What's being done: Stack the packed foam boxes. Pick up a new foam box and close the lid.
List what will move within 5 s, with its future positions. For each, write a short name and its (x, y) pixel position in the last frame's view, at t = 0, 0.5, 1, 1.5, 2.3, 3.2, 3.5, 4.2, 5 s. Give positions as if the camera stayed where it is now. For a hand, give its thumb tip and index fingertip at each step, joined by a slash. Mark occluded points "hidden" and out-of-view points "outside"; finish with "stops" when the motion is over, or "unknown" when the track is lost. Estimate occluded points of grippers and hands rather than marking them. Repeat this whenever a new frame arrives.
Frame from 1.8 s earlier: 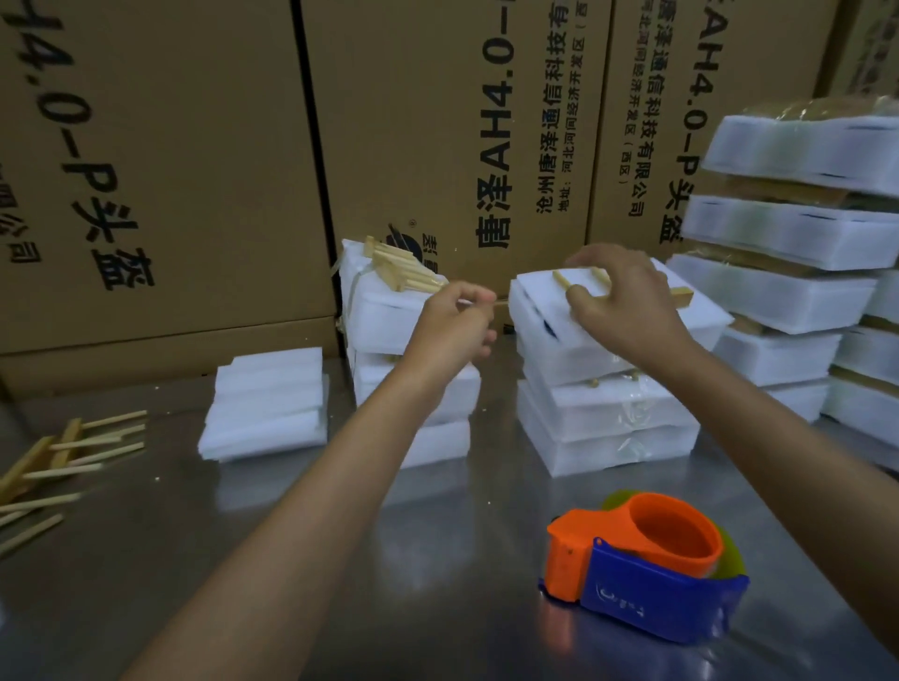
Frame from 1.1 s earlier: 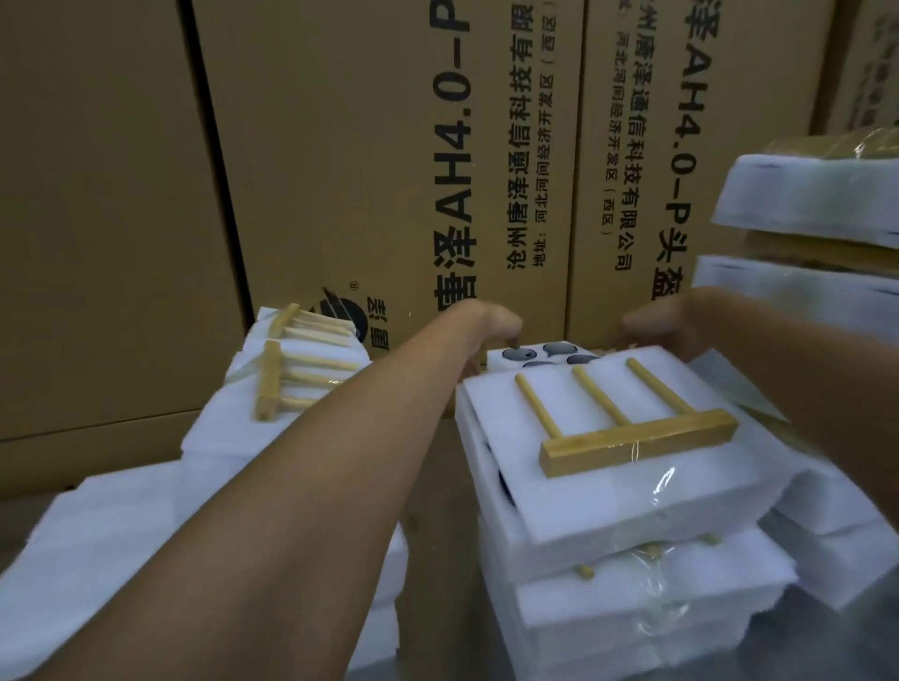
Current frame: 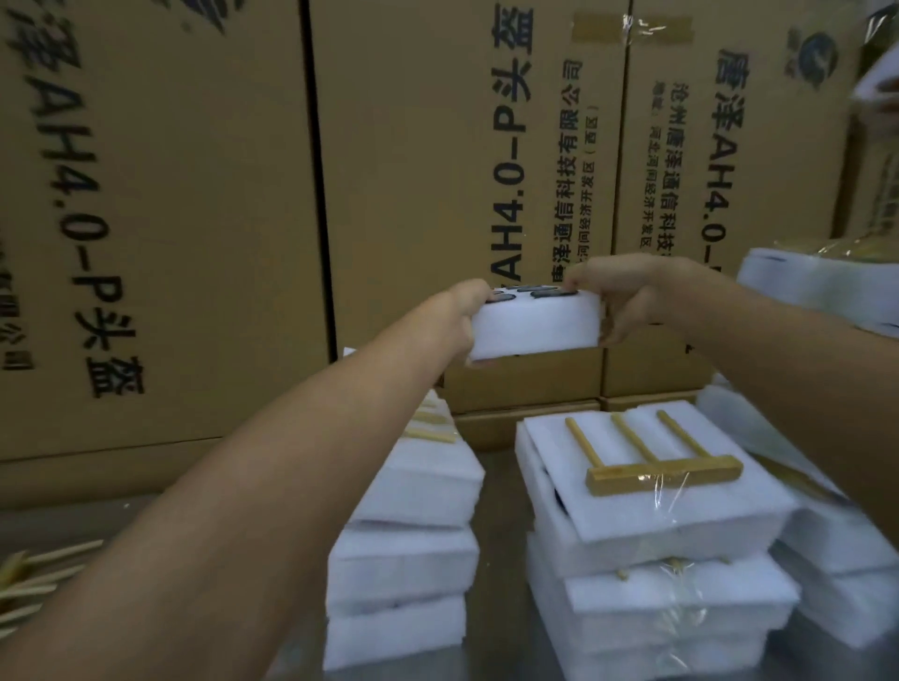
white foam box with six cups: (534, 323) (316, 410) outside outside outside stops
white foam lid sheet: (213, 562) (213, 562) (213, 562) (213, 562) (212, 553) outside outside outside outside
left hand: (497, 310)/(495, 317) (264, 409)/(290, 388) outside outside (137, 606)/(172, 576) outside outside outside outside/(25, 511)
right hand: (562, 301)/(565, 297) (386, 391)/(403, 391) outside outside outside outside outside outside outside

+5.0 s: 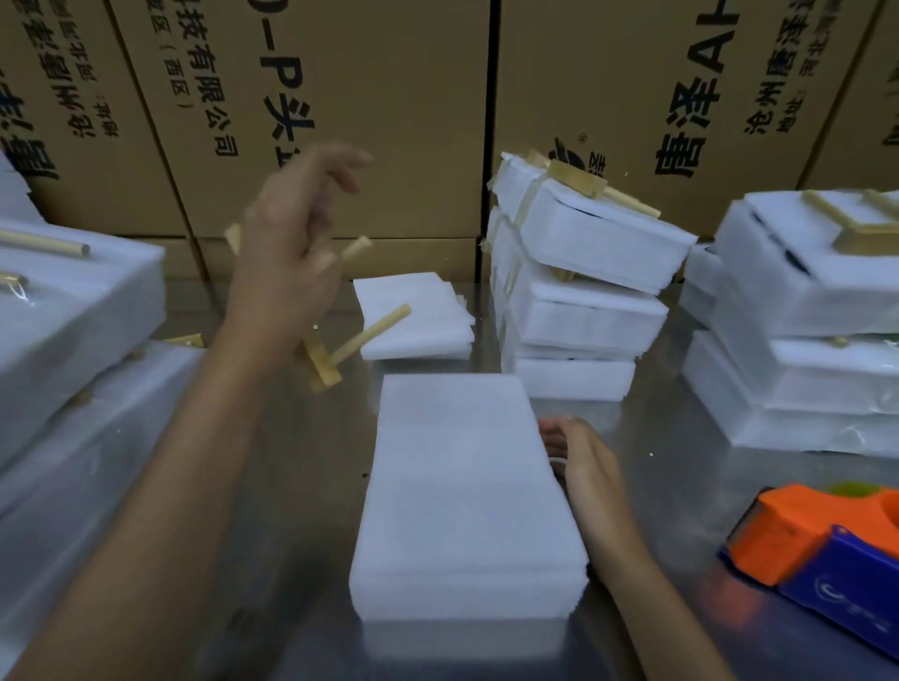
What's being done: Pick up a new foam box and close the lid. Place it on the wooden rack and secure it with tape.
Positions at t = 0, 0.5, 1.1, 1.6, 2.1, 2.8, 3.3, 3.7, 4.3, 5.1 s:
orange and blue tape dispenser: (822, 555) (822, 555) (822, 555) (883, 582) outside (767, 477) (757, 418) (692, 451) (684, 454) (698, 458)
three-peg wooden rack: (309, 309) (441, 453) (462, 446) stops
left hand: (320, 227)/(369, 167) (485, 401)/(537, 375) (749, 436)/(749, 458) (716, 525)/(760, 499) (826, 560)/(828, 555) (384, 311)/(400, 323) (281, 349)/(276, 375) (338, 438)/(337, 458) (354, 422)/(346, 351) (555, 411)/(547, 376)
right hand: (562, 424)/(529, 429) (556, 424)/(527, 432) outside/(898, 472) outside outside (710, 357)/(721, 410) (674, 310)/(692, 351) (615, 370)/(639, 390) (614, 368)/(641, 389) (627, 370)/(659, 395)

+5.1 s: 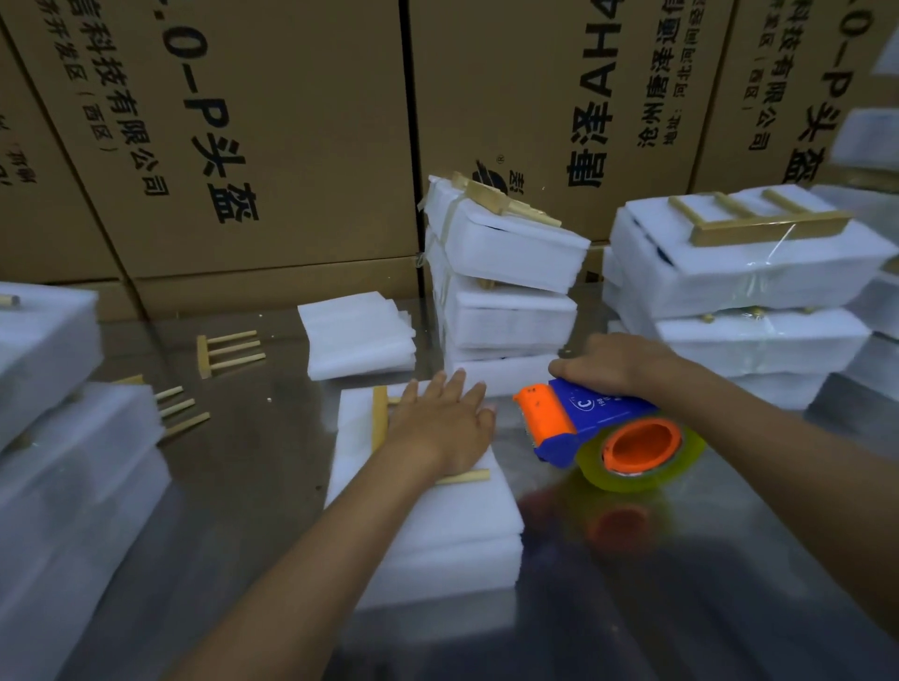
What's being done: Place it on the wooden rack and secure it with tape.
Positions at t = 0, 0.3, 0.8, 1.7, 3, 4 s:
orange and blue tape dispenser: (611, 430) (664, 445) (691, 456) (672, 459) (713, 514) (713, 514)
left hand: (487, 404)/(480, 374) (492, 404)/(488, 381) (512, 399)/(505, 410) (554, 385)/(555, 396) (493, 377)/(484, 318) (361, 422)/(385, 431)
right hand: (546, 360)/(576, 380) (592, 365)/(629, 382) (616, 387)/(658, 390) (606, 403)/(627, 399) (563, 434)/(564, 382) (476, 424)/(458, 445)

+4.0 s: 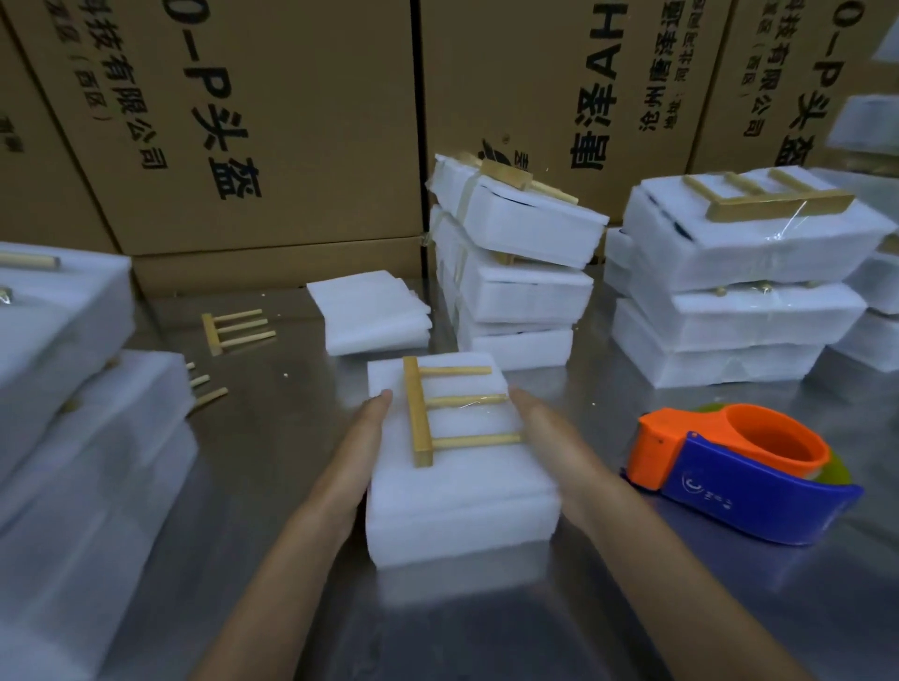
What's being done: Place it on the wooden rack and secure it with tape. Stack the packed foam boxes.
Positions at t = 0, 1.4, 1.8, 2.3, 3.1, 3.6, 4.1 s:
white foam box with six cups: (457, 480) (429, 444) (429, 447) (422, 432) (356, 510) (296, 554) (317, 476)
white foam lid sheet: (452, 433) (426, 411) (427, 415) (420, 404) (354, 462) (292, 505) (310, 450)
three-peg wooden rack: (447, 404) (422, 376) (424, 384) (416, 377) (344, 425) (320, 453) (315, 428)
left hand: (393, 389)/(413, 400) (363, 370)/(370, 364) (372, 383)/(392, 397) (358, 377)/(385, 386) (312, 384)/(318, 426) (307, 413)/(290, 364) (660, 127)/(673, 107)
right hand: (503, 391)/(485, 412) (470, 366)/(434, 377) (469, 373)/(444, 385) (459, 395)/(442, 396) (416, 422)/(432, 495) (380, 446)/(387, 497) (659, 181)/(651, 219)

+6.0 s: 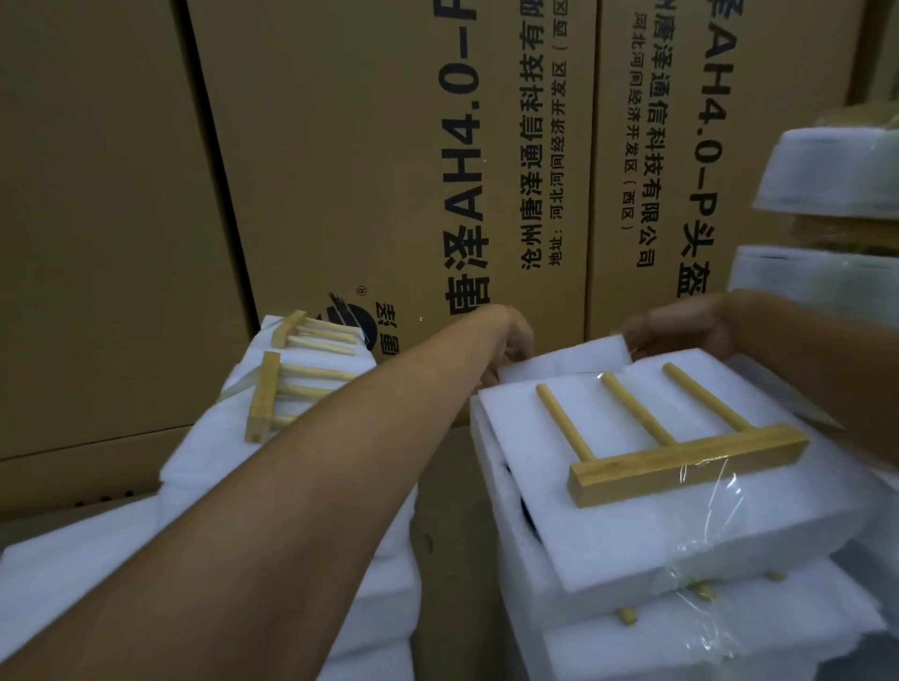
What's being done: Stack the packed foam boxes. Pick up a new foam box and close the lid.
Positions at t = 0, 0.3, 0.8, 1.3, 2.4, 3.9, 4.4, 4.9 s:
white foam box with six cups: (562, 362) (537, 293) (329, 257) outside outside stops
white foam lid sheet: (70, 569) (70, 569) (70, 569) (70, 569) (37, 628) hidden hidden hidden
left hand: (522, 363)/(518, 367) (508, 276)/(480, 280) (125, 245)/(152, 254) unknown
right hand: (613, 351)/(615, 372) (592, 263)/(597, 273) (402, 215)/(409, 234) unknown

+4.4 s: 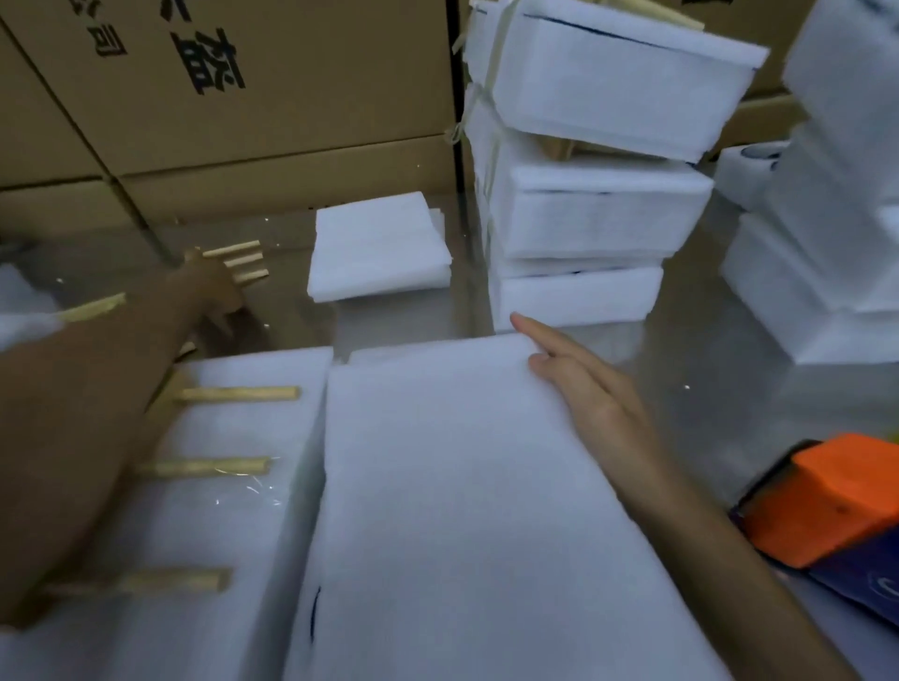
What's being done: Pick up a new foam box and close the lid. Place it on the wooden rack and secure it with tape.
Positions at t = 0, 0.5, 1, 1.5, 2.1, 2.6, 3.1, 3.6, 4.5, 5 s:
orange and blue tape dispenser: (836, 520) (836, 520) (836, 520) (836, 520) (836, 520) (836, 520) (879, 489) (871, 442) (882, 384) (849, 303)
white foam lid sheet: (485, 513) (487, 587) outside stops
three-peg wooden rack: hidden (225, 207) (426, 507) (361, 591) outside stops
right hand: (539, 359)/(517, 320) (538, 356)/(516, 323) (543, 363)/(531, 335) (544, 363)/(532, 338) (543, 403)/(500, 410) (732, 385)/(694, 294) outside outside unknown

